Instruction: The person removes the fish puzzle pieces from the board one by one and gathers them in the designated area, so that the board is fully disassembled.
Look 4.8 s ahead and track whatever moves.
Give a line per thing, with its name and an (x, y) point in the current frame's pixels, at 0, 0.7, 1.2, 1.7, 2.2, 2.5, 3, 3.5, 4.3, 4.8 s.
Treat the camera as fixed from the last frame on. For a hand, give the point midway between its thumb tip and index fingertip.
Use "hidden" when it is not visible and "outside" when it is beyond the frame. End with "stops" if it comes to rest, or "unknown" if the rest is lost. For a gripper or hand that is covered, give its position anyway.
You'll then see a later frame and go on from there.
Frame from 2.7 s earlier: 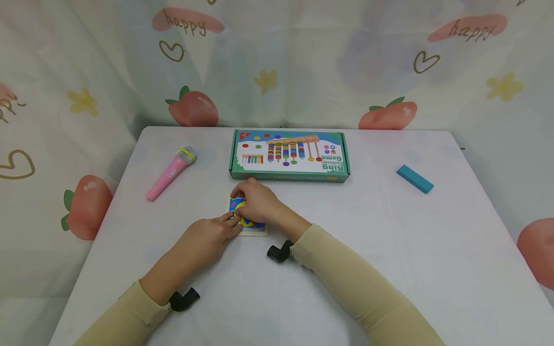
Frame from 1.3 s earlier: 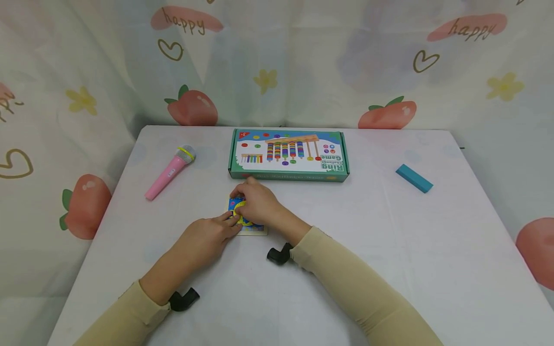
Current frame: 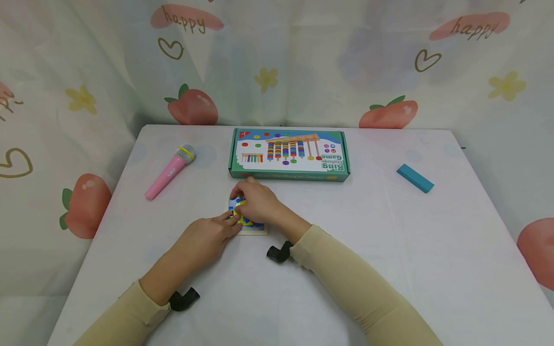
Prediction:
blue and yellow corner puzzle piece: (235, 203) (234, 202) (235, 202) (258, 204) (284, 206) (287, 204) (287, 203) (286, 202) hidden hidden
right hand: (245, 203) (244, 197) (246, 195) (267, 196) (293, 199) (295, 197) (295, 196) (295, 195) (279, 193) (252, 201)

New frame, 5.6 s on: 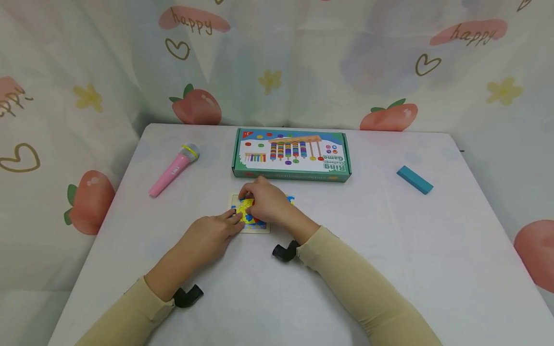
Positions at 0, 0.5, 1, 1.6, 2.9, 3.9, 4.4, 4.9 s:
yellow and red fish-fin edge puzzle piece: (248, 202) (248, 200) (247, 201) (247, 201) (255, 198) (311, 203) (317, 203) (317, 203)
left hand: (251, 230) (251, 230) (251, 230) (251, 231) (269, 239) stops
right hand: (254, 204) (255, 198) (257, 197) (257, 197) (266, 192) (322, 197) (327, 198) (326, 200)

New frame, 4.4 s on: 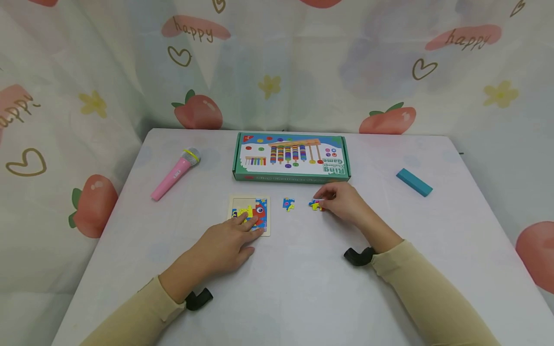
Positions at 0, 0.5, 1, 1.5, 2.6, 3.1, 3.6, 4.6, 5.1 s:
blue and red corner puzzle piece: (261, 204) (261, 204) (261, 204) (261, 204) (261, 204) (260, 201) (259, 203) (326, 204) (346, 208)
right hand: (327, 200) (326, 202) (319, 197) (275, 203) (267, 210) (268, 202) (267, 200) (333, 199) (351, 204)

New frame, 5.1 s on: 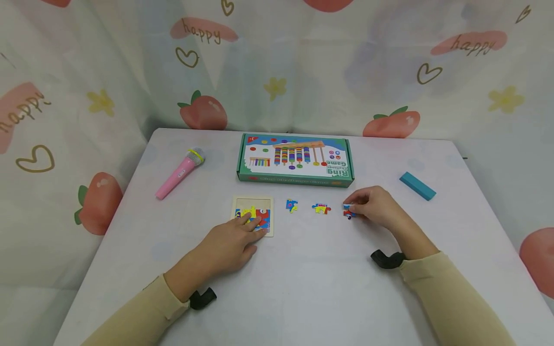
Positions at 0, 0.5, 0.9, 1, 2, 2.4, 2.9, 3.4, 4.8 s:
left hand: (272, 239) (272, 240) (273, 241) (273, 241) (264, 245) (257, 249) stops
right hand: (354, 206) (355, 207) (356, 204) (354, 201) (282, 205) (254, 208) (254, 213) (252, 217) (251, 211)

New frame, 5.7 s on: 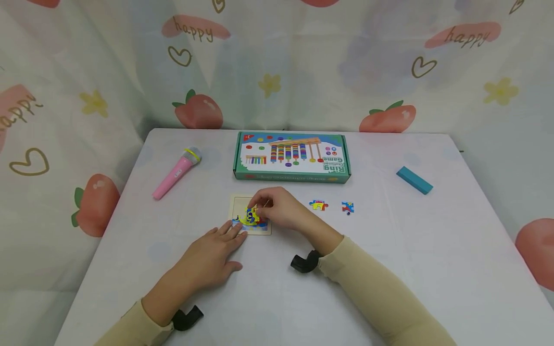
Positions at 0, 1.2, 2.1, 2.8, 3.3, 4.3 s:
yellow striped fish-tail puzzle piece: (253, 216) (288, 223) (289, 223) hidden hidden hidden
right hand: (263, 210) (298, 219) (299, 210) (262, 211) (258, 212) (257, 214)

